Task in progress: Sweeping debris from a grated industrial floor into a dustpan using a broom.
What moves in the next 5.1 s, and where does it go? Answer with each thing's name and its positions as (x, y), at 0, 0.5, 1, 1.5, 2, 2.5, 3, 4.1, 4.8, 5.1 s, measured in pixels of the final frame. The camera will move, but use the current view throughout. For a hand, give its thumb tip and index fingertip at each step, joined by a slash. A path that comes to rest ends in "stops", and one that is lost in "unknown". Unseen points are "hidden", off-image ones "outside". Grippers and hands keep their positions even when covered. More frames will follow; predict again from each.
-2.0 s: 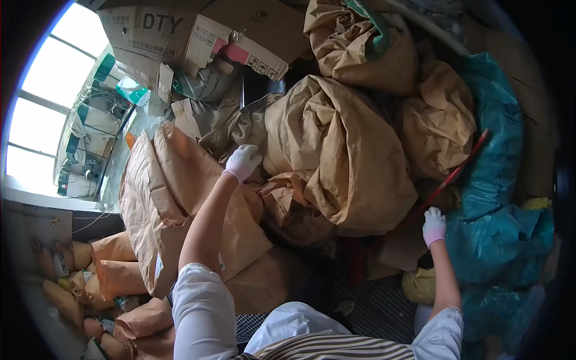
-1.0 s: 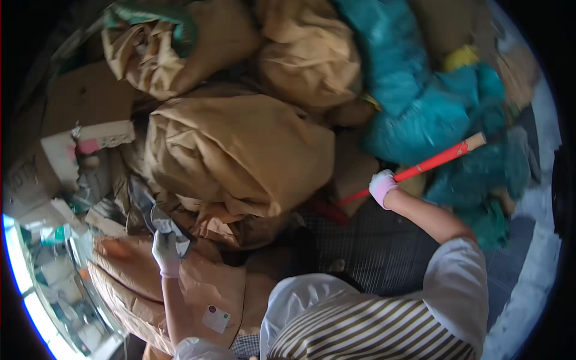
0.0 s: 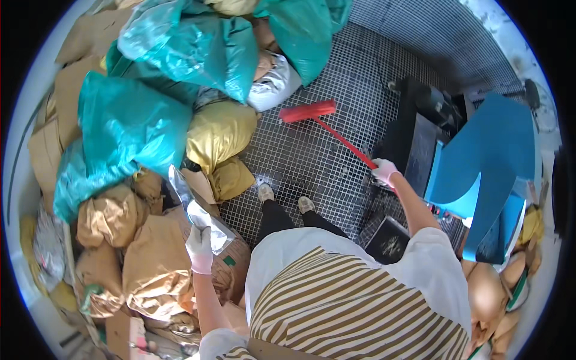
red broom: (347, 143) (350, 195) (349, 124) (398, 97) (394, 99) (390, 63) (365, 35) (429, 80) (379, 66) (371, 48)
metal dustpan: (200, 213) (199, 144) (306, 63) (393, 89) (376, 83) (373, 57) (344, 34) (323, 29) (303, 11) (289, 16)
left hand: (206, 230)/(205, 228) (201, 171)/(202, 169) (316, 90)/(311, 90) (400, 122)/(394, 121) (396, 117)/(389, 116) (343, 71)/(341, 78) (320, 39)/(317, 42) (308, 25)/(308, 35) (285, 11)/(287, 19) (272, 16)/(272, 24)
right hand: (374, 172)/(369, 165) (374, 247)/(375, 242) (348, 168)/(346, 171) (375, 138)/(375, 145) (374, 123)/(379, 126) (378, 90)/(375, 90) (361, 68)/(363, 68) (420, 80)/(421, 82) (381, 92)/(385, 89) (364, 62)/(369, 61)

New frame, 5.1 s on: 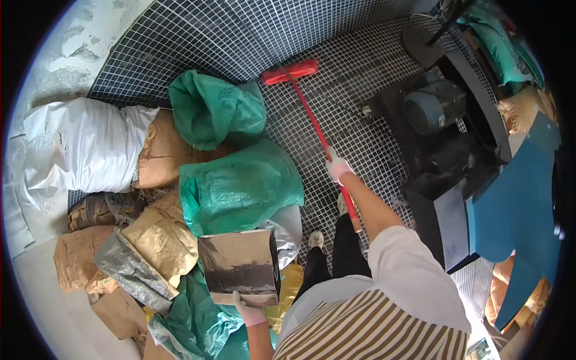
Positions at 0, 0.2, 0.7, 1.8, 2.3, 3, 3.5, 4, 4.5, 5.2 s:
red broom: (319, 131) (327, 151) (385, 258) (404, 229) (396, 251) (386, 246) (385, 227) (383, 229) (389, 185) (391, 225)
metal dustpan: (239, 266) (234, 266) (241, 254) (285, 264) (292, 263) (276, 267) (260, 267) (282, 260) (267, 247) (274, 247)
left hand: (236, 292)/(241, 284) (229, 291)/(234, 283) (229, 277)/(237, 269) (265, 284)/(267, 280) (273, 282)/(279, 272) (259, 285)/(264, 278) (243, 287)/(248, 283) (264, 280)/(267, 271) (257, 267)/(259, 255) (261, 266)/(264, 254)
right hand: (332, 166)/(332, 150) (361, 204)/(357, 187) (394, 322)/(399, 309) (396, 286)/(403, 273) (378, 313)/(389, 302) (379, 303)/(387, 292) (370, 286)/(379, 276) (365, 297)/(373, 290) (373, 227)/(381, 222) (378, 242)/(386, 238)

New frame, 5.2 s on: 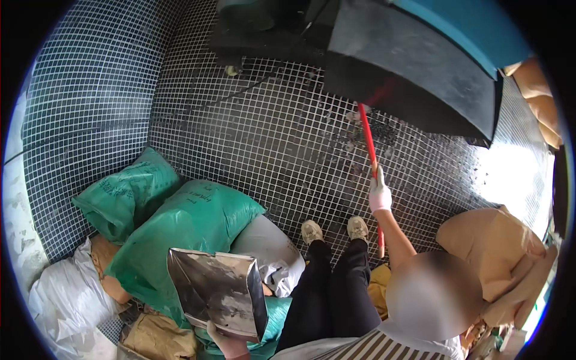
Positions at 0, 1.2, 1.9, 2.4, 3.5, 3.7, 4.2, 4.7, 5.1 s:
red broom: (370, 146) (413, 224) (399, 239) (459, 264) (483, 258) (491, 267) (418, 260) (494, 255) (467, 267)
metal dustpan: (217, 292) (208, 309) (204, 325) (218, 325) (261, 317) (278, 316) (252, 359) (240, 348) (266, 312)
left hand: (208, 324)/(215, 306) (195, 345)/(207, 325) outside/(203, 339) (210, 358)/(220, 342) (238, 357)/(246, 353) (249, 359)/(256, 357) outside outside/(248, 359) (231, 359)/(248, 349)
right hand: (372, 179)/(380, 166) (432, 299)/(435, 289) (434, 274)/(436, 259) (485, 311)/(490, 297) (491, 292)/(492, 284) (497, 308)/(501, 297) (446, 274)/(433, 259) (519, 288)/(518, 274) (485, 296)/(486, 284)

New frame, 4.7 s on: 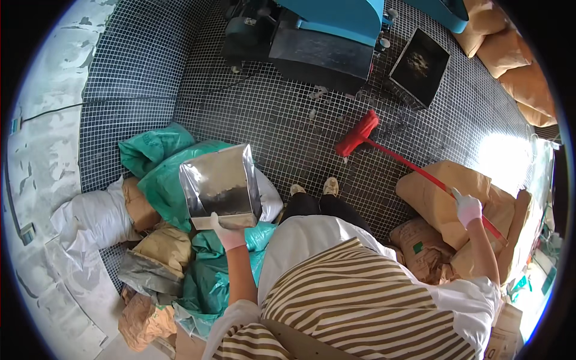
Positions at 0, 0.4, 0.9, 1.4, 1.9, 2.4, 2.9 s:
red broom: (416, 168) (381, 169) (360, 238) (359, 246) (320, 220) (295, 222) (324, 216)
metal dustpan: (220, 186) (232, 133) (300, 90) (334, 100) (358, 99) (367, 97) (387, 89)
left hand: (213, 213)/(223, 203) (214, 159)/(222, 161) (266, 85)/(267, 88) (301, 85)/(304, 90) (334, 79)/(336, 79) (348, 71)/(348, 76) (367, 65)/(365, 71)
right hand: (461, 203)/(455, 189) (413, 199)/(411, 189) (339, 289)/(344, 287) (331, 262)/(333, 262) (285, 239)/(294, 239) (264, 223)/(271, 223) (276, 220)/(276, 218)

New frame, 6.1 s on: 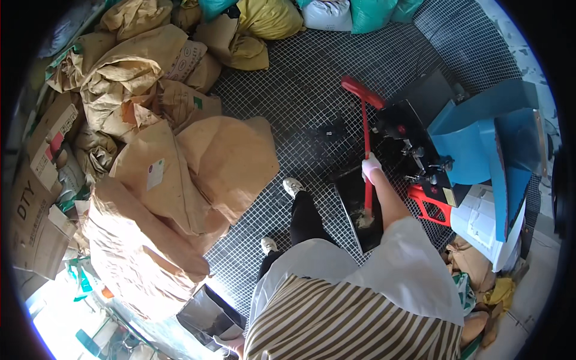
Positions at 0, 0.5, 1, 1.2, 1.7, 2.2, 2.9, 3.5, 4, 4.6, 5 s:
red broom: (367, 144) (326, 218) (327, 252) (332, 223) (320, 228) (318, 289) (319, 261) (329, 311) (306, 276) (319, 304) (330, 302)
metal dustpan: hidden hidden (192, 320) (198, 330) (212, 346) (213, 339) (220, 346) (220, 330) (222, 340) (230, 341) (229, 348)
right hand: (363, 159)/(366, 152) (331, 248)/(334, 235) (345, 286)/(346, 273) (342, 251)/(346, 237) (326, 251)/(329, 237) (339, 316)/(340, 305) (333, 287)/(336, 276) (340, 340)/(341, 335) (324, 298)/(325, 288) (347, 325)/(347, 316) (357, 323)/(356, 316)

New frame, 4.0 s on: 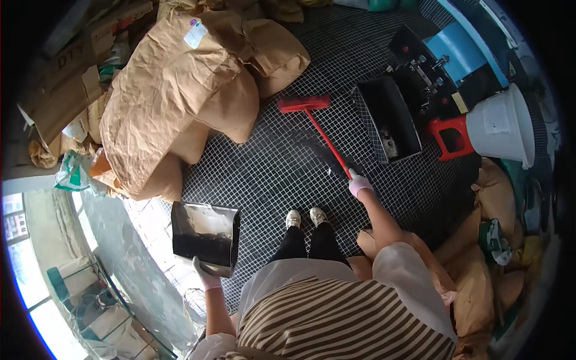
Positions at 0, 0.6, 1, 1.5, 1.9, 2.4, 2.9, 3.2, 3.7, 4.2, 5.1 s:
red broom: (330, 146) (347, 174) (358, 187) (343, 176) (331, 177) (224, 237) (153, 290) (142, 301) (145, 300) (171, 259) (189, 305)
metal dustpan: (206, 237) (216, 248) (212, 253) (222, 257) (231, 296) (221, 318) (206, 333) (208, 341) (204, 340) (209, 350) (241, 356)
left hand: (194, 258)/(202, 250) (212, 272)/(220, 263) (208, 276)/(214, 265) (223, 281)/(229, 277) (237, 313)/(242, 307) (230, 332)/(232, 324) (218, 346)/(219, 339) (215, 351)/(217, 343) (207, 353)/(212, 344) outside/(221, 355) outside/(251, 357)
right hand: (351, 181)/(351, 170) (384, 216)/(382, 204) (394, 225)/(391, 215) (387, 210)/(383, 198) (383, 202)/(375, 189) (282, 234)/(267, 222) (160, 274)/(155, 272) (144, 288)/(144, 289) (147, 291)/(147, 291) (168, 242)/(165, 238) (191, 297)/(189, 298)

